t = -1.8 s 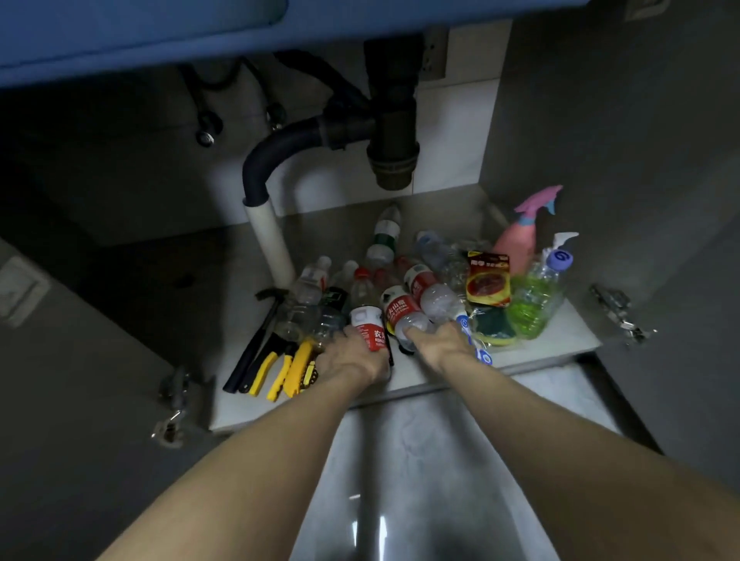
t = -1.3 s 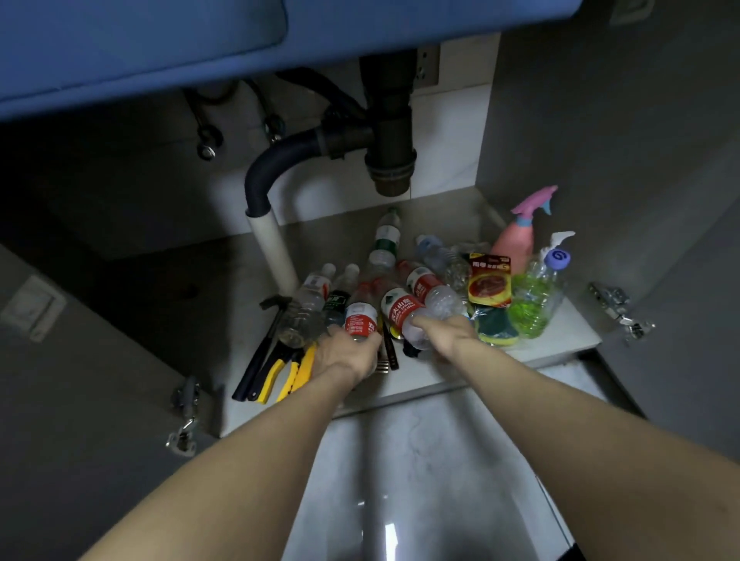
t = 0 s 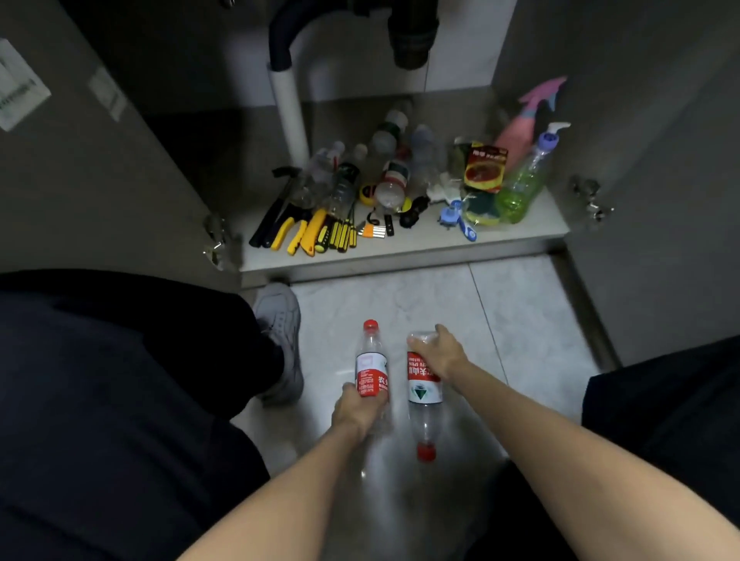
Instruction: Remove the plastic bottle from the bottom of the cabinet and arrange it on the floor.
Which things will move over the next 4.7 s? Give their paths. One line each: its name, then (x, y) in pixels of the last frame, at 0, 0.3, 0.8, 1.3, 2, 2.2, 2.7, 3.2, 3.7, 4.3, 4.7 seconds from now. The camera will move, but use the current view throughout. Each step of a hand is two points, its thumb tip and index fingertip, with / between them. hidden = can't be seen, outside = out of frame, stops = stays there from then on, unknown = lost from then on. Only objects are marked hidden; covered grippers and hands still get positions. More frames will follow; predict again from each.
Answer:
clear bottle with red cap and red-white label: (371, 372) (377, 380) (386, 315) stops
clear bottle with red cap and red-white label: (424, 391) (408, 388) (414, 323) (411, 309) (420, 310) stops
clear bottle with red cap and red landscape label: (393, 182) (393, 182) (393, 182) (393, 182) (388, 167) (389, 170) (412, 194) (488, 326) (461, 359) (448, 311) (450, 309)
clear bottle with white cap and dark green label: (346, 180) (346, 180) (346, 180) (346, 180) (349, 175) (351, 176) (342, 197) (350, 272) (346, 338) (355, 326) (361, 320)
left hand: (386, 391)/(365, 393) (400, 402)/(369, 400) (398, 330)/(383, 329) (377, 312)/(373, 310) (355, 196)/(343, 167) (354, 201)/(345, 169) (335, 191)/(322, 192) (348, 280)/(326, 269) (352, 357)/(326, 334) (361, 351)/(347, 335) (360, 343)/(357, 326)
right hand: (408, 337)/(436, 328) (402, 398)/(421, 391) (410, 327)/(418, 320) (419, 304)/(421, 296) (372, 175)/(415, 179) (380, 182)/(409, 188) (437, 195)/(458, 191) (485, 248)/(503, 258) (457, 316)/(484, 322) (453, 320)/(461, 316) (456, 315)/(459, 310)

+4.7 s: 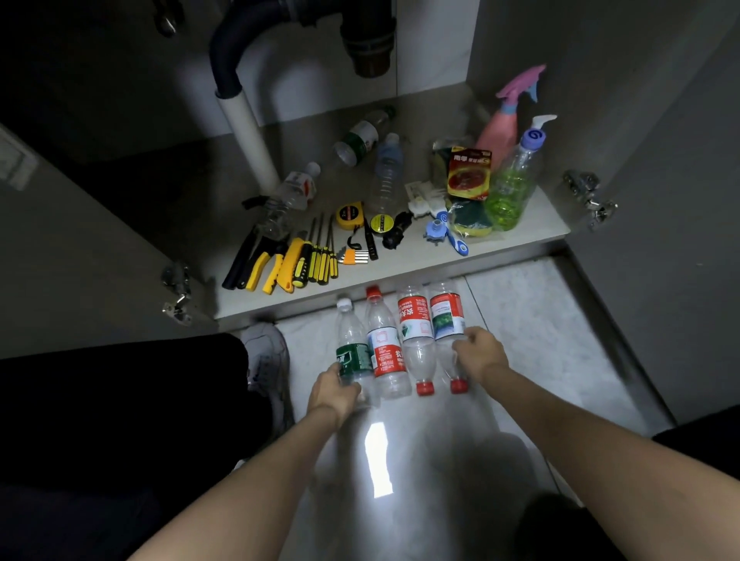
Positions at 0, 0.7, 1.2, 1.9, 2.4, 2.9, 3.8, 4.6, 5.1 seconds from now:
clear bottle with white and orange label: (290, 199) (295, 193) (297, 202) (333, 250) (321, 364) (316, 388) (327, 383) stops
clear bottle with blue label: (387, 172) (387, 172) (384, 165) (423, 215) (503, 351) (496, 365) (489, 376) stops
clear bottle with green cap and green-white label: (363, 136) (363, 136) (363, 136) (363, 136) (363, 136) (363, 136) (363, 136) (359, 139) (348, 119)
red and yellow card packet: (468, 175) (468, 175) (468, 175) (468, 175) (468, 175) (468, 175) (468, 175) (464, 166) (443, 170)
left hand: (354, 385)/(349, 365) (303, 210)/(302, 187) (297, 219)/(272, 193) (328, 290)/(292, 263) (335, 413)/(298, 398) (337, 421)/(297, 401) (337, 305)/(333, 290) (349, 164)/(343, 139) (325, 114)/(307, 110)
right hand: (456, 342)/(460, 334) (387, 203)/(388, 196) (372, 189)/(394, 172) (411, 262)/(449, 216) (484, 389)/(519, 363) (472, 388)/(504, 374) (442, 303)/(445, 288) (448, 185)/(466, 164) (439, 170)/(440, 161)

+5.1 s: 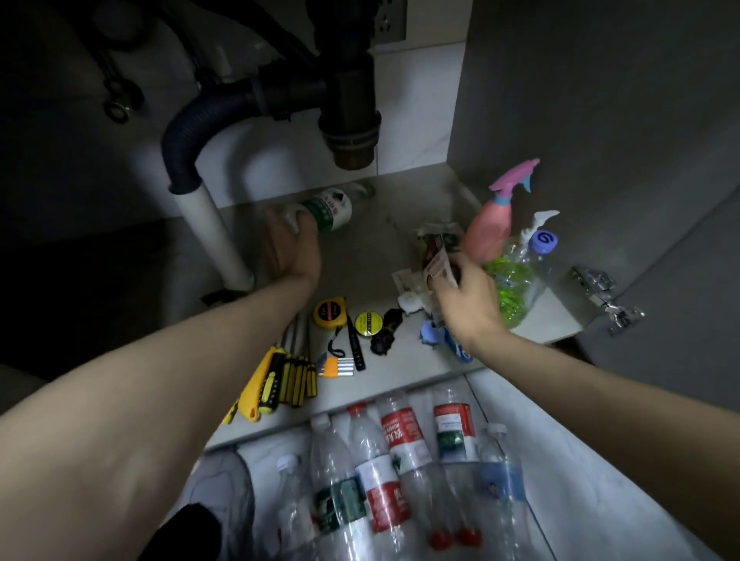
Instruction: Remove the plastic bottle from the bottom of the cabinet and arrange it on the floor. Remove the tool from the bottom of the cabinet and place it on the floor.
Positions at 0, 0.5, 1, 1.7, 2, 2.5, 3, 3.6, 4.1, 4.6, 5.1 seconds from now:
clear bottle with green cap and green-white label: (327, 209) (417, 440) outside outside stops
red and yellow card packet: (439, 271) (525, 455) outside outside stops
claw hammer with black handle: (204, 348) (204, 348) (204, 348) (204, 348) (216, 335) (239, 336) (224, 359) (351, 521) outside outside outside
large screwdriver with thick black-yellow grip: (274, 377) (274, 377) (274, 377) (274, 377) (273, 382) (305, 349) (319, 339) (461, 466) outside outside outside
left hand: (300, 210)/(279, 203) (355, 448)/(361, 462) outside (248, 413)/(244, 403) (205, 363)/(190, 361) (244, 363)/(230, 365) (229, 400)/(222, 412) outside outside outside outside
right hand: (437, 276)/(437, 263) (542, 437)/(543, 446) (540, 524)/(543, 522) (331, 394)/(331, 407) (268, 377)/(271, 358) (306, 365)/(313, 342) (313, 354)/(337, 365) (457, 473)/(472, 479) outside outside outside

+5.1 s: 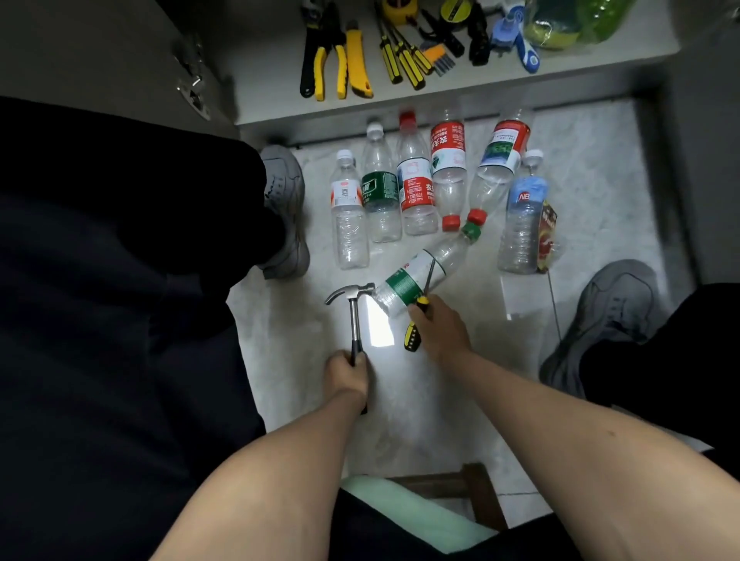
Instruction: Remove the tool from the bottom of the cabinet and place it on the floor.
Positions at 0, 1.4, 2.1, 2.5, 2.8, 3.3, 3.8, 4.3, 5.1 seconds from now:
large screwdriver with thick black-yellow grip: (419, 315) (424, 345) stops
adjustable wrench with black handle: (310, 49) (310, 49) (315, 49) (313, 54) (290, 56) (291, 60) (361, 201) (361, 339) (321, 346)
pliers with yellow-black handles: (331, 56) (331, 56) (331, 56) (336, 49) (335, 52) (360, 19) (467, 176) (433, 338) (488, 290)
left hand: (361, 355)/(359, 364) (328, 119)/(333, 129) (312, 41)/(304, 62) (322, 57)/(305, 72) (289, 46)/(284, 65) (293, 63)/(296, 86) (368, 221)/(364, 239) (368, 357)/(370, 373) (349, 370)/(323, 377)
right hand: (413, 306)/(420, 317) (415, 139)/(414, 151) (338, 67)/(350, 41) (336, 42)/(360, 34) (323, 69)/(353, 18) (335, 15)/(372, 13) (442, 167)/(472, 153) (433, 347)/(437, 325) (488, 299)/(498, 283)

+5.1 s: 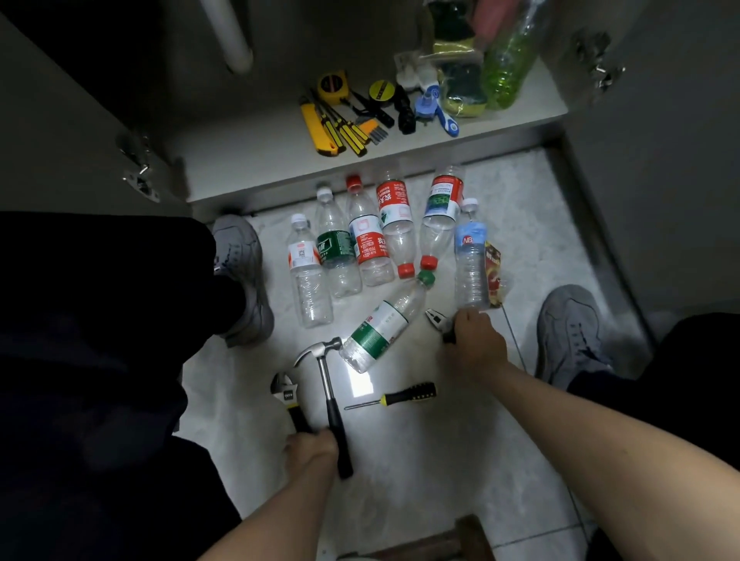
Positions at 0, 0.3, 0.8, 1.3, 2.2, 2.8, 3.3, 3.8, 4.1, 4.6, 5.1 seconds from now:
pliers with yellow-black handles: (451, 330) (452, 329) (462, 342) stops
yellow utility knife: (317, 127) (317, 127) (317, 127) (310, 110) (235, 174) (324, 242) (434, 397) (428, 406) (416, 404) (400, 413) (400, 413)
long slim yellow-black screwdriver: (331, 128) (331, 128) (331, 128) (331, 128) (309, 123) (434, 241) (487, 355) (463, 396) (452, 408) stops
left hand: (324, 434)/(298, 446) (315, 405)/(304, 414) (338, 273)/(339, 281) (321, 126)/(305, 131) (248, 193)/(245, 202) (326, 269)/(331, 269) (424, 410)/(418, 401) (405, 419)/(411, 399) (397, 414)/(400, 397) (393, 308)/(383, 312) (347, 123)/(337, 134)
right hand: (451, 340)/(458, 323) (452, 329)/(457, 316) (415, 230)/(412, 242) (376, 118)/(375, 128) (318, 139)/(323, 143) (409, 228)/(424, 254) (497, 384)/(496, 392) (480, 417)/(481, 411) (475, 426)/(475, 414) (449, 295)/(451, 305) (408, 121)/(406, 131)

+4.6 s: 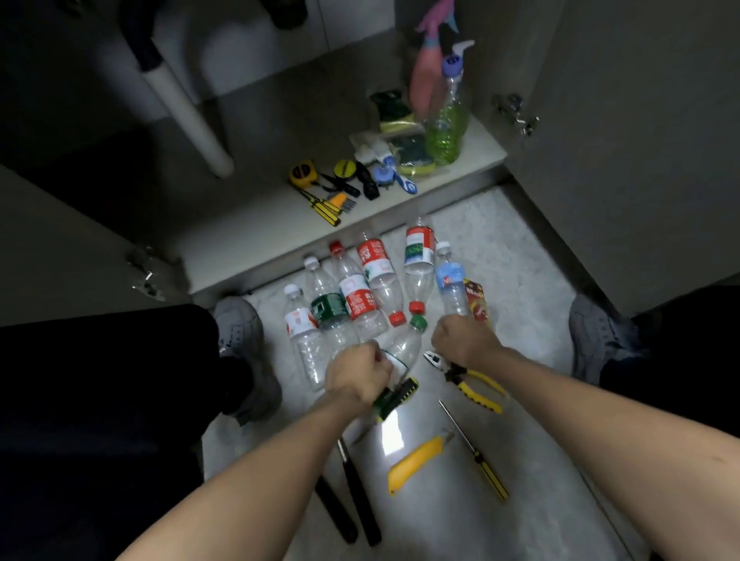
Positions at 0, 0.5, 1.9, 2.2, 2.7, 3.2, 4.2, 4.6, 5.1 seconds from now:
slim yellow-black screwdriver: (321, 209) (323, 212) (337, 287) (418, 383) (406, 438) (395, 451) stops
small yellow-black screwdriver: (330, 206) (330, 206) (430, 258) (502, 366) (492, 433) (480, 440) stops
yellow tape measure: (303, 175) (303, 175) (303, 175) (303, 175) (303, 175) (303, 175) (307, 175) (292, 191) (300, 244)
hex key set in orange holder: (341, 201) (341, 201) (341, 201) (341, 201) (341, 201) (341, 201) (334, 200) (361, 212) (403, 231)
left hand: (388, 358)/(379, 363) (320, 202)/(313, 212) (344, 303)/(350, 306) (422, 394)/(414, 404) (407, 451)/(399, 455) (394, 365)/(386, 373) (305, 187)/(304, 162) (303, 198)/(285, 176) (317, 241)/(305, 248)
right hand: (438, 336)/(442, 345) (370, 192)/(371, 200) (412, 262)/(431, 266) (491, 361)/(498, 369) (504, 449)/(500, 441) (450, 354)/(452, 356) (332, 204)/(342, 190) (343, 195)/(337, 181) (384, 221)/(391, 227)

